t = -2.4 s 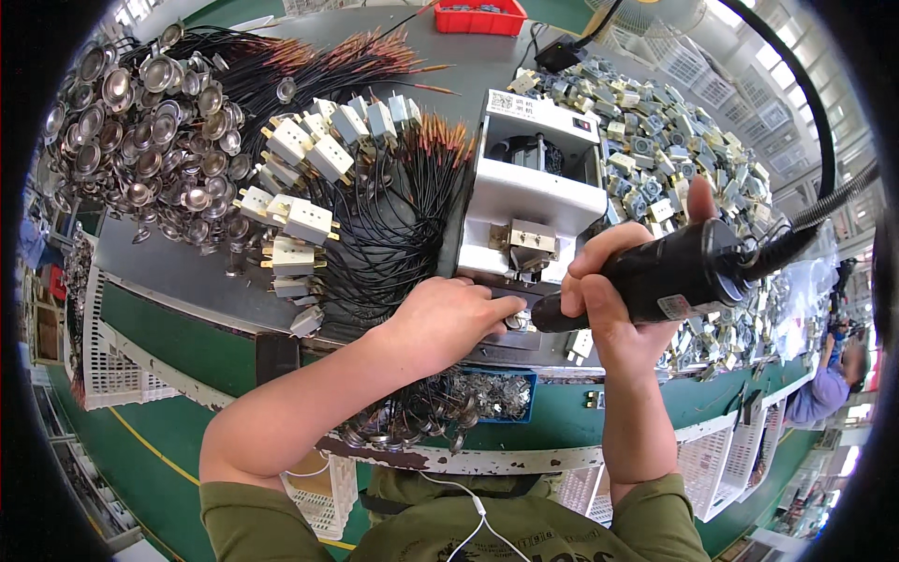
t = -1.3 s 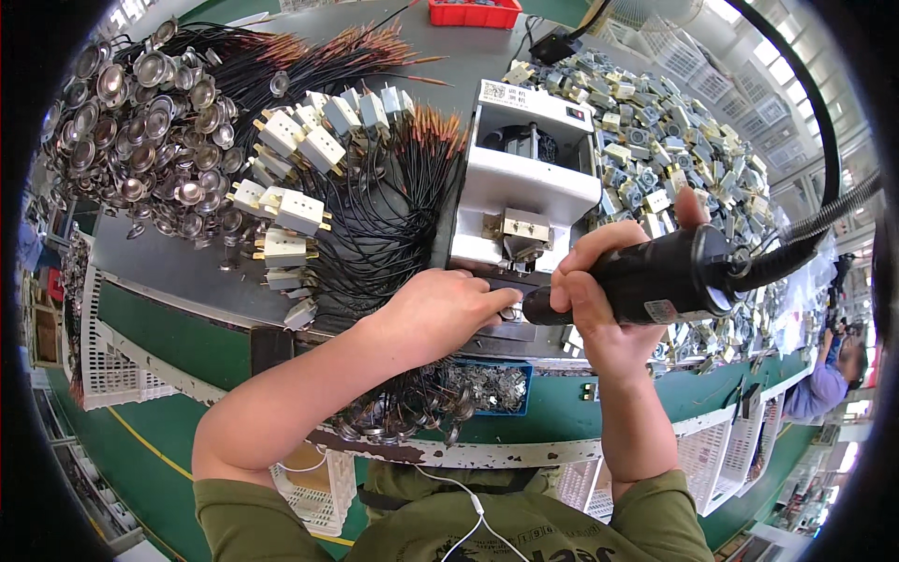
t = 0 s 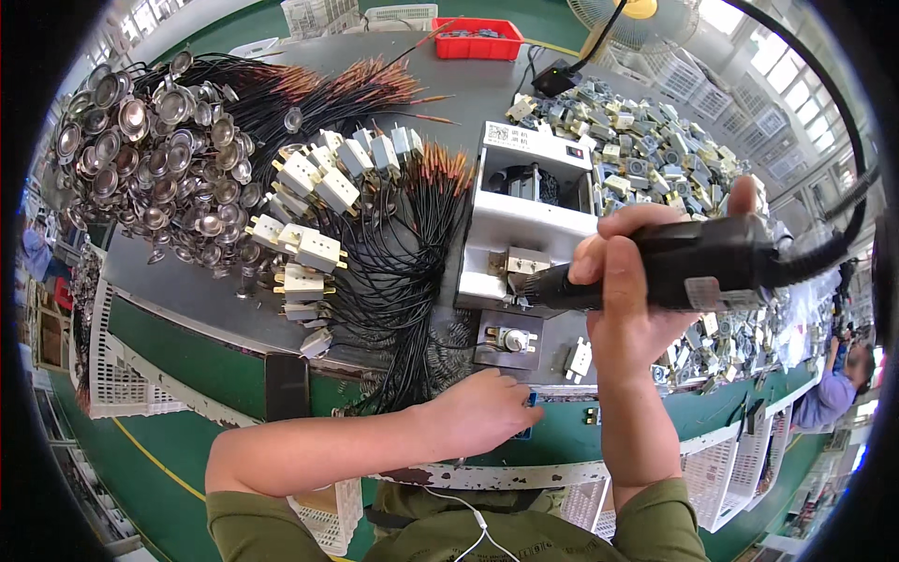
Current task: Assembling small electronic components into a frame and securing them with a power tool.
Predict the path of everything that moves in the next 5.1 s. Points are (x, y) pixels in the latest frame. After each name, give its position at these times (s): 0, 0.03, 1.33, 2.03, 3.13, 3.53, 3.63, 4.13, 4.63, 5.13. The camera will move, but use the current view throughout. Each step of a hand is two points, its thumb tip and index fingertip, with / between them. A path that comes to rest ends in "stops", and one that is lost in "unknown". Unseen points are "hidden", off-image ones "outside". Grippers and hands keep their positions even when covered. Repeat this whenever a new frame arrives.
black electric screwdriver: (660, 267) (654, 262) (671, 290) (619, 296) (552, 290) (685, 227) (688, 222) (619, 210) stops
white and grey thermostat housing: (511, 340) (511, 340) hidden hidden hidden (515, 359) (512, 360) (321, 222) stops
white and grey thermostat housing: hidden hidden hidden hidden hidden (583, 293) (583, 293) (573, 289) (554, 357) (529, 348)
left hand: (511, 424)/(518, 417) (512, 425)/(518, 416) (495, 353)/(492, 343) (484, 352)/(486, 346) (486, 346)/(488, 336) (495, 369)/(518, 345) (491, 372)/(511, 351) (310, 224)/(310, 205) (439, 338)/(453, 327) (443, 334)/(449, 327)
right hand: (602, 238)/(734, 179) (595, 236)/(729, 171) (590, 271)/(721, 185) (519, 304)/(603, 220) (486, 305)/(555, 200) (643, 212)/(722, 172) (661, 221)/(752, 199) (583, 303)/(592, 283) (555, 375)/(576, 355) (538, 370)/(543, 351)

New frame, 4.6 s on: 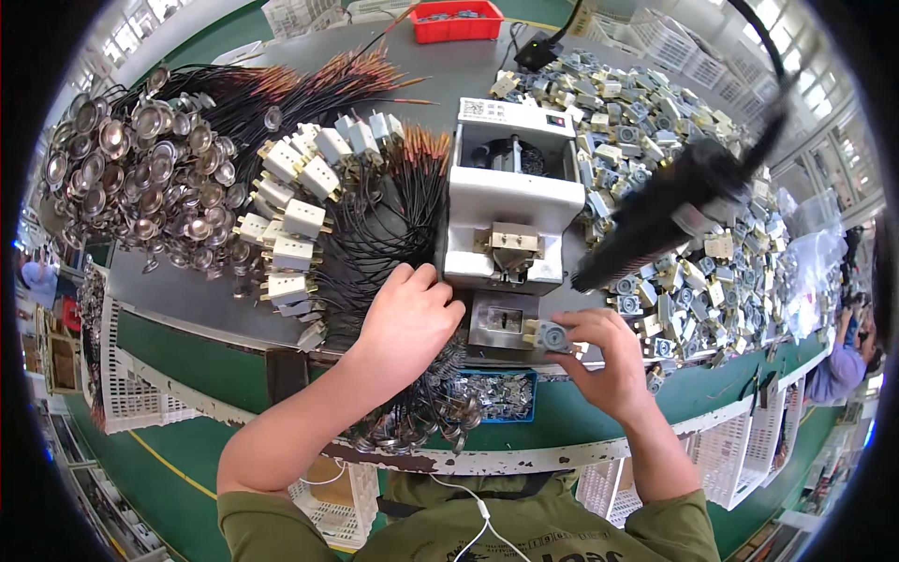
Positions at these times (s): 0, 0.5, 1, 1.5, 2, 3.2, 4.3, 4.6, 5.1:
white and grey thermostat housing: (552, 336) (525, 327) (502, 319) hidden hidden hidden hidden hidden hidden
left hand: (434, 321)/(448, 310) (439, 318)/(444, 310) (443, 320)/(446, 306) (452, 326)/(458, 304) stops
right hand: (556, 354)/(575, 333) (537, 350)/(540, 330) (520, 339)/(512, 322) (478, 328)/(480, 306) (478, 327)/(478, 319) (485, 307)/(465, 332) (474, 326)/(478, 318) (482, 311)/(474, 339) (472, 316)/(458, 295)

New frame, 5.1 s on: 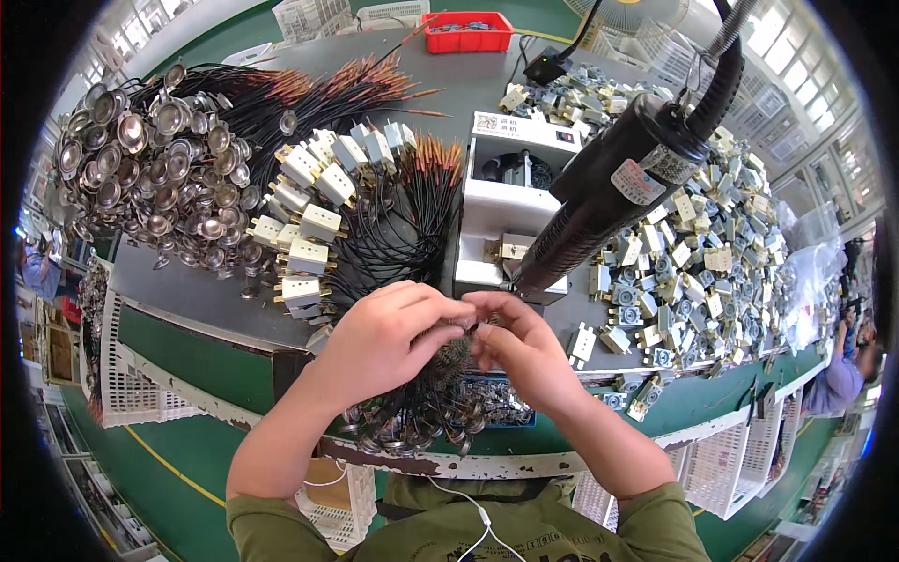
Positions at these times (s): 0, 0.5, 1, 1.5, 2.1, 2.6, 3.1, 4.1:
small coil spring: (465, 323) (462, 325) (454, 304) (429, 297) hidden hidden hidden hidden
metal sensor disc with black lead: hidden hidden hidden hidden (546, 369) (506, 375) (512, 364) (515, 355)
left hand: (455, 337)/(462, 317) (455, 338)/(454, 311) (448, 324)/(458, 300) (422, 311)/(431, 288) (466, 324)/(471, 308) (499, 336)/(504, 329) (500, 366)/(511, 342) (469, 359)/(484, 347)
right hand: (479, 324)/(464, 303) (473, 328)/(471, 312) (474, 334)/(476, 319) (437, 416)/(410, 403) (541, 379)/(536, 359) (510, 392)/(508, 376) (519, 382)/(524, 365) (529, 355)/(514, 336)

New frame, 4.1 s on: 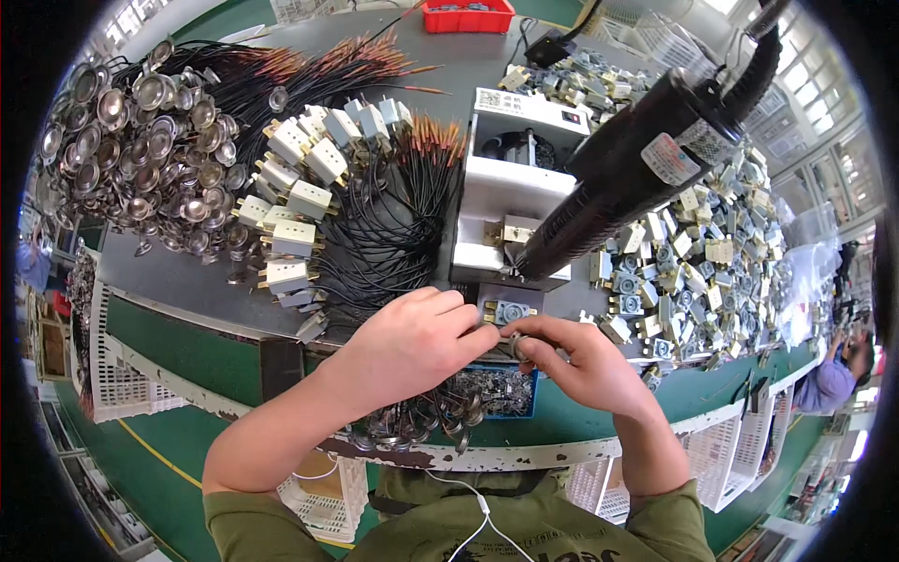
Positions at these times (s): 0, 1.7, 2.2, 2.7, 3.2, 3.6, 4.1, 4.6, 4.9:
black electric screwdriver: (632, 169) (705, 229) (651, 215) (645, 214) (659, 238) (645, 268) (640, 268) (630, 274) (687, 294)
metal sensor disc with black lead: (517, 344) (514, 315) stops
left hand: (469, 348)/(485, 335) (499, 328)/(498, 304) (500, 331)/(505, 303) (499, 331)/(501, 306) (500, 332)/(507, 303) (503, 329)/(505, 302) (501, 331)/(501, 305) (497, 333)/(497, 310) (496, 328)/(506, 305)
right hand: (531, 344)/(516, 324) (661, 187)/(787, 122) (590, 184)/(725, 126) (584, 176)/(724, 142) (580, 220)/(713, 131) (577, 257)/(700, 174) (560, 265)/(656, 172) (547, 275)/(648, 179) (609, 287)/(708, 180)

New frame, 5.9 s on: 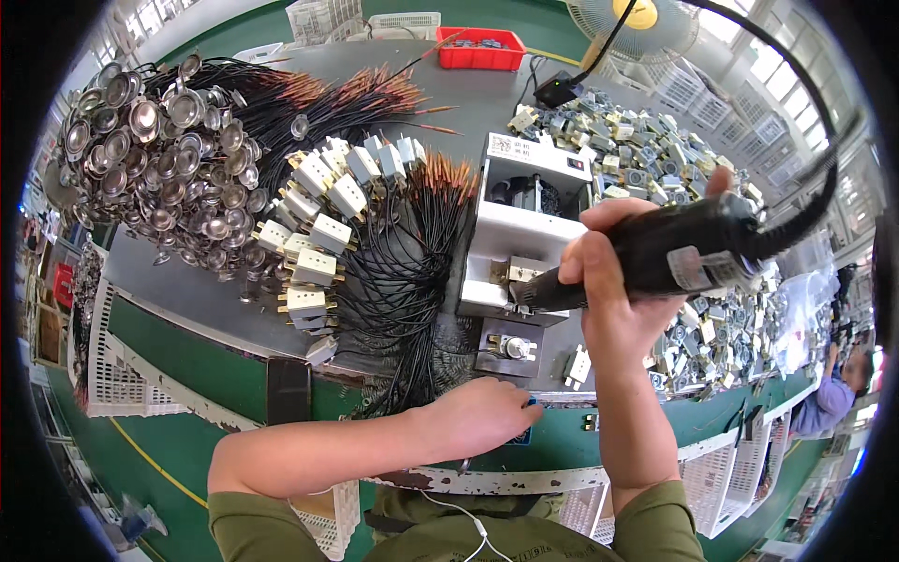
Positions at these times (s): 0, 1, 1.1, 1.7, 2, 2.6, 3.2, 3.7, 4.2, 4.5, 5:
black electric screwdriver: (646, 256) (689, 318) (681, 318) (592, 292) (549, 251) (569, 295) (688, 270) (600, 185) stops
white and grey thermostat housing: (513, 347) hidden hidden hidden hidden hidden (518, 365) (438, 294) (340, 290) (346, 263) (339, 286)
white and grey thermostat housing: (579, 367) (579, 367) (579, 367) (579, 367) (579, 367) (579, 367) (579, 367) (578, 370) (577, 370) (550, 361) (546, 366)
left hand: (517, 429)/(518, 415) (488, 360)/(491, 358) (489, 360)/(492, 357) (485, 360)/(489, 354) (490, 356)/(482, 341) (491, 352)/(489, 340) (498, 378)/(519, 357) (421, 311)/(425, 268) (335, 318)/(351, 288) (349, 275)/(345, 248) (438, 342)/(436, 339)
right hand: (585, 237)/(718, 174) (575, 308)/(754, 216) (572, 308)/(748, 216) (507, 293)/(623, 200) (484, 299)/(548, 170) (489, 312)/(585, 199) (647, 254)/(719, 207) (597, 381)/(580, 364) (578, 390)/(580, 349) (569, 375)/(549, 332) (561, 370)/(540, 343)

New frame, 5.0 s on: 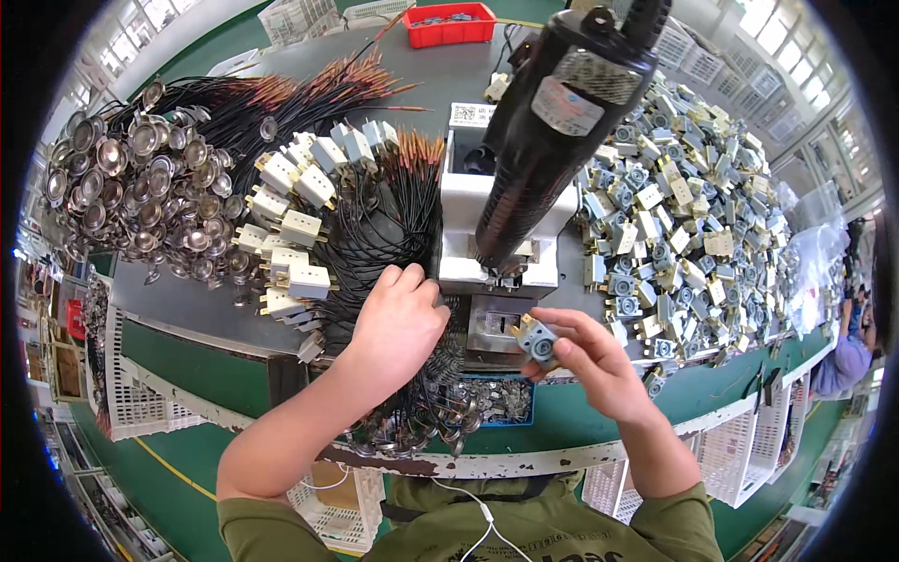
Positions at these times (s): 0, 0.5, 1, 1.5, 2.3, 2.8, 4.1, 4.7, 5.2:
white and grey thermostat housing: (538, 341) (506, 324) stops
metal sensor disc with black lead: hidden hidden hidden hidden hidden hidden (445, 358) (433, 378) (476, 433)
left hand: (428, 324)/(427, 321) (414, 322)/(426, 306) (418, 321)/(430, 303) (412, 321)/(422, 303) (400, 387)/(381, 376) (379, 375)/(362, 363) (370, 374)/(353, 363) (398, 426)/(409, 415) (409, 408)/(418, 402)
right hand: (555, 344)/(531, 316) (528, 341)/(520, 312) (520, 337)/(516, 311) (462, 463)/(448, 440) (433, 390)/(425, 372) (417, 344)/(416, 351) (443, 324)/(440, 327) (440, 340)/(437, 326) (436, 344)/(434, 332)

